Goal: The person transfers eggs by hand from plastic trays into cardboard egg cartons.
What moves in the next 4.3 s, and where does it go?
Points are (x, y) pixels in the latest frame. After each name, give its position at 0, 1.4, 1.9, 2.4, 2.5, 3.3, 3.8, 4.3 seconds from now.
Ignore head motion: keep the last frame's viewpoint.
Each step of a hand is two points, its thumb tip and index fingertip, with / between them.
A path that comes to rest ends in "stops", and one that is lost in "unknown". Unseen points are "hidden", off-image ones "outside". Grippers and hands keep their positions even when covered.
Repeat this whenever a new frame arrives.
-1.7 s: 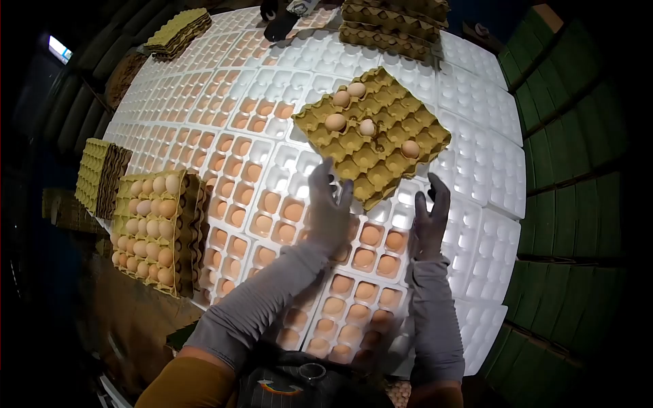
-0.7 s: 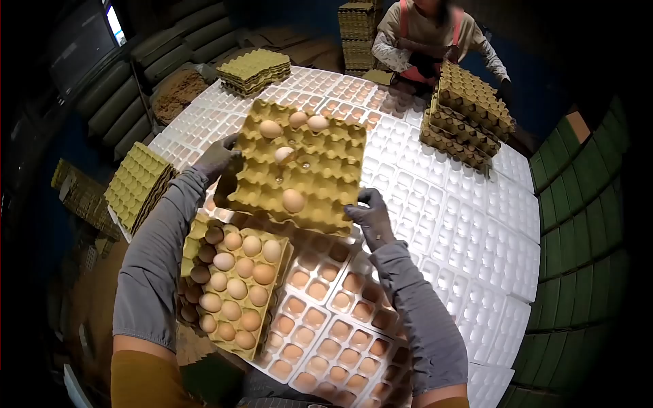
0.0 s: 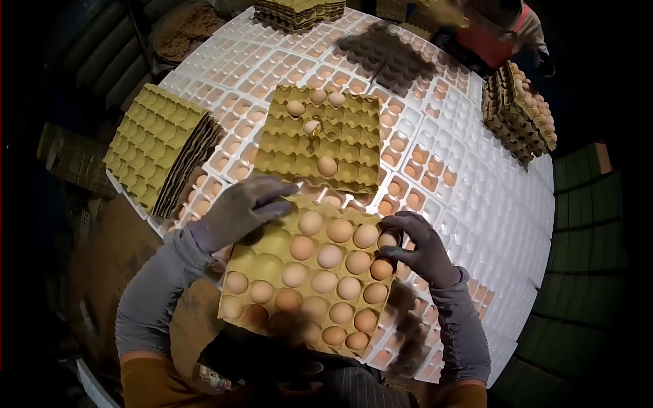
handful of brown eggs: (388, 242) (401, 233) (458, 313) (473, 259) (473, 258) (486, 255) hidden hidden
handful of brown eggs: (309, 233) (327, 242) (390, 242) (440, 237) (444, 235) (470, 246) hidden hidden
handful of brown eggs: hidden hidden hidden hidden hidden hidden (397, 269) (381, 292)
handful of brown eggs: hidden hidden hidden hidden hidden hidden (361, 265) (294, 274)
left hand: (284, 208)/(294, 179) (320, 270)/(329, 247) (406, 237)/(394, 239) (449, 241)/(449, 233) (457, 236)/(459, 225) (424, 237)/(426, 208) (364, 274)/(376, 247) (296, 290)/(296, 262)
right hand: (390, 239)/(390, 215) (408, 227)/(386, 220) (462, 310)/(452, 298) (468, 263)/(476, 255) (471, 257)/(473, 248) (472, 268)/(474, 258) (415, 267)/(408, 247) (378, 302)/(389, 281)

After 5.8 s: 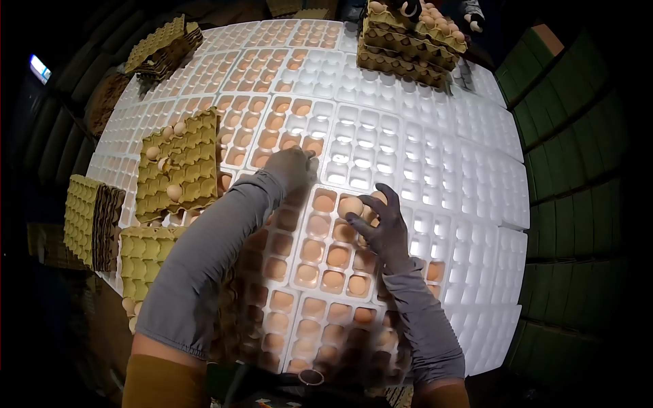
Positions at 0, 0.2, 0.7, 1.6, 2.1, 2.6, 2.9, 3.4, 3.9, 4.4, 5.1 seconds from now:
handful of brown eggs: (362, 209) (362, 169) (340, 174) (340, 174) (340, 174) (340, 174) (340, 174) (340, 174) hidden hidden hidden
handful of brown eggs: hidden hidden hidden (190, 329) (194, 323) (154, 317) (162, 314) (299, 318) (442, 205) (431, 176) (422, 183)
handful of brown eggs: hidden hidden hidden (136, 304) (149, 307) (158, 300) (125, 307) (205, 294) (374, 169) (372, 162) (372, 162)
left hand: (314, 168)/(314, 155) (343, 150)/(342, 136) (269, 184)/(259, 152) (128, 314)/(124, 298) (139, 317)/(133, 298) (153, 322)/(148, 305) (101, 313)/(127, 306) (183, 311)/(201, 292) (390, 178)/(387, 164) (425, 180)/(425, 157) (200, 363)/(192, 347)
right hand: (347, 219)/(360, 201) (353, 177)/(363, 162) (329, 140)/(327, 125) (188, 330)/(186, 311) (184, 325)/(192, 308) (148, 331)/(149, 313) (159, 328)/(160, 306) (300, 319)/(290, 299) (426, 214)/(440, 198) (428, 177)/(432, 163) (290, 334)/(279, 319)

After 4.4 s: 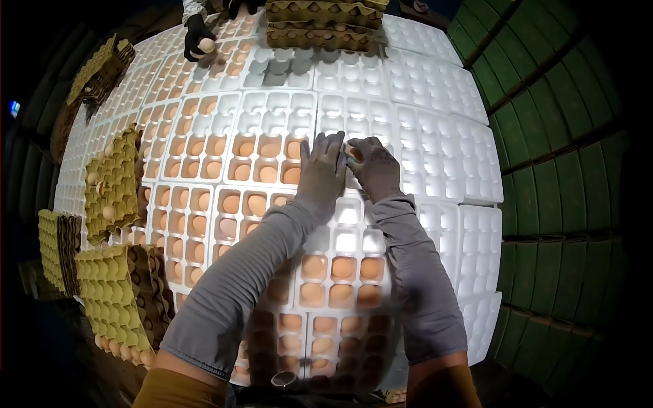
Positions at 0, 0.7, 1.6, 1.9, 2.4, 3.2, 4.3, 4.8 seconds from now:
yellow cardboard egg tray: (112, 301) (112, 301) (112, 301) (112, 301) (112, 301) (112, 301) (119, 307) (45, 276)
handful of brown eggs: (354, 155) (343, 165) (343, 165) (343, 165) (343, 165) (343, 165) hidden hidden
handful of brown eggs: hidden hidden (132, 357) (119, 357) (111, 358) (390, 254) hidden hidden
handful of brown eggs: hidden (84, 357) (91, 350) (80, 352) (79, 363) (299, 239) hidden hidden
left hand: (342, 161)/(339, 133) (130, 369)/(119, 355) (106, 351)/(98, 336) (101, 357)/(92, 341) (74, 348)/(98, 346) (316, 248)/(309, 226) (94, 331)/(79, 321) (57, 326)/(48, 326)
right hand: (349, 156)/(353, 138) (182, 347)/(165, 333) (133, 363)/(130, 350) (119, 367)/(119, 348) (110, 365)/(111, 350) (379, 267)/(392, 250) (176, 353)/(175, 328) (84, 343)/(74, 317)

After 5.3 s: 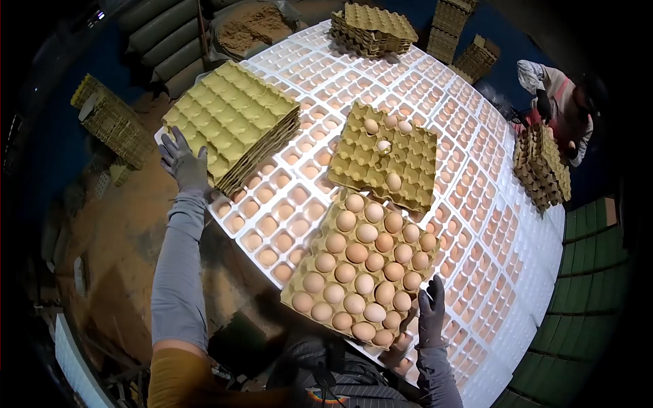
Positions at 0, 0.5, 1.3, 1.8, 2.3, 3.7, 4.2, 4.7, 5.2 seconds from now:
stacked yellow cardboard egg trays: (362, 268) (379, 277) (460, 346) (454, 346) stops
handful of brown eggs: hidden hidden (501, 325) (519, 322) (515, 321) (475, 403) (475, 397) stops
handful of brown eggs: hidden hidden (470, 300) (469, 302) (476, 291) (471, 397) stops
left hand: (204, 146)/(183, 128) (356, 241)/(354, 231) (451, 326)/(453, 309) (474, 308)/(484, 297) (483, 293)/(486, 284) (477, 405)/(485, 394) (483, 394)/(494, 382) (479, 402)/(493, 391) (477, 337)/(489, 325)
right hand: (421, 291)/(432, 276) (429, 287)/(428, 275) (496, 350)/(501, 338) (523, 325)/(523, 315) (519, 322)/(513, 313) (474, 407)/(484, 400) (478, 397)/(487, 390) (490, 388)/(501, 383) (495, 348)/(503, 338)

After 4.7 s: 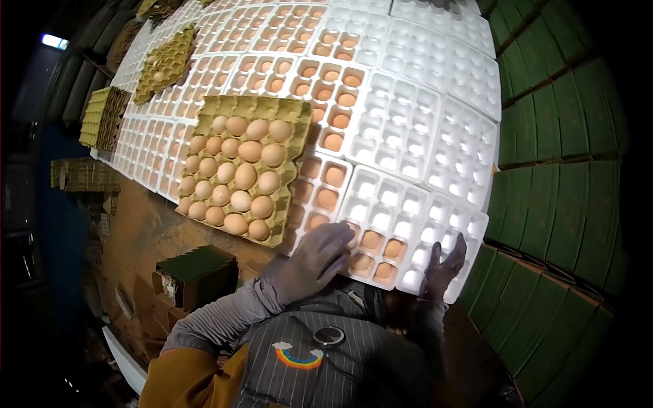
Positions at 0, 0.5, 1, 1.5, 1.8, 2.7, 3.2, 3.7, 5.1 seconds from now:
handful of brown eggs: hidden (270, 127) (254, 121) (267, 139) (297, 153) (412, 212) (397, 218) (381, 200) hidden
handful of brown eggs: hidden (218, 128) (218, 120) (242, 132) (255, 148) (359, 187) (362, 190) (362, 190) hidden
handful of brown eggs: hidden hidden hidden hidden hidden hidden hidden (209, 140) (173, 150)
left hand: (338, 260)/(349, 232) (208, 133)/(214, 112) (209, 113)/(216, 108) (224, 139)/(234, 129) (235, 151)/(240, 136) (373, 199)/(383, 180) (403, 178)/(406, 145) (292, 228)/(295, 194) (174, 156)/(183, 149)
right hand: (438, 246)/(461, 235) (276, 140)/(273, 118) (245, 126)/(260, 109) (268, 153)/(265, 131) (300, 146)/(288, 143) (401, 222)/(402, 208) (389, 220)/(398, 202) (392, 198)/(395, 187) (219, 173)/(223, 162)

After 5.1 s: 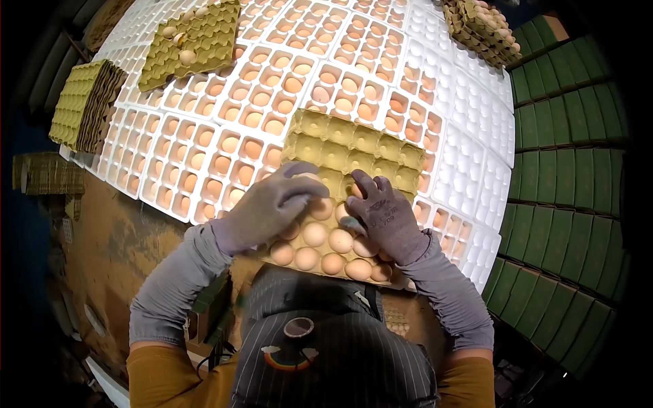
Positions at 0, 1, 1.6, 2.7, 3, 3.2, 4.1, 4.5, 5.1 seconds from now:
handful of brown eggs: (354, 202) (479, 210) (466, 187) hidden hidden hidden (464, 194) stops
handful of brown eggs: (309, 192) (438, 183) (437, 176) stops
handful of brown eggs: hidden hidden hidden (378, 226) (373, 227) (403, 227) (482, 302) (491, 290) (496, 283)
handful of brown eggs: hidden hidden hidden (278, 235) (315, 233) (341, 230) (466, 288) (470, 279) (487, 283)
left hand: (310, 200)/(315, 189) (449, 193)/(450, 187) (476, 176)/(480, 158) (300, 228)/(296, 217) (320, 245)/(319, 219) (348, 256)/(351, 233) (469, 299)/(465, 282) (469, 283)/(476, 273) (486, 281)/(497, 263)
right hand: (352, 219)/(358, 207) (476, 217)/(489, 208) (478, 181)/(481, 169) (386, 223)/(390, 206) (368, 235)/(373, 209) (391, 231)/(386, 210) (465, 307)/(473, 301) (474, 298)/(480, 289) (488, 276)/(494, 266)

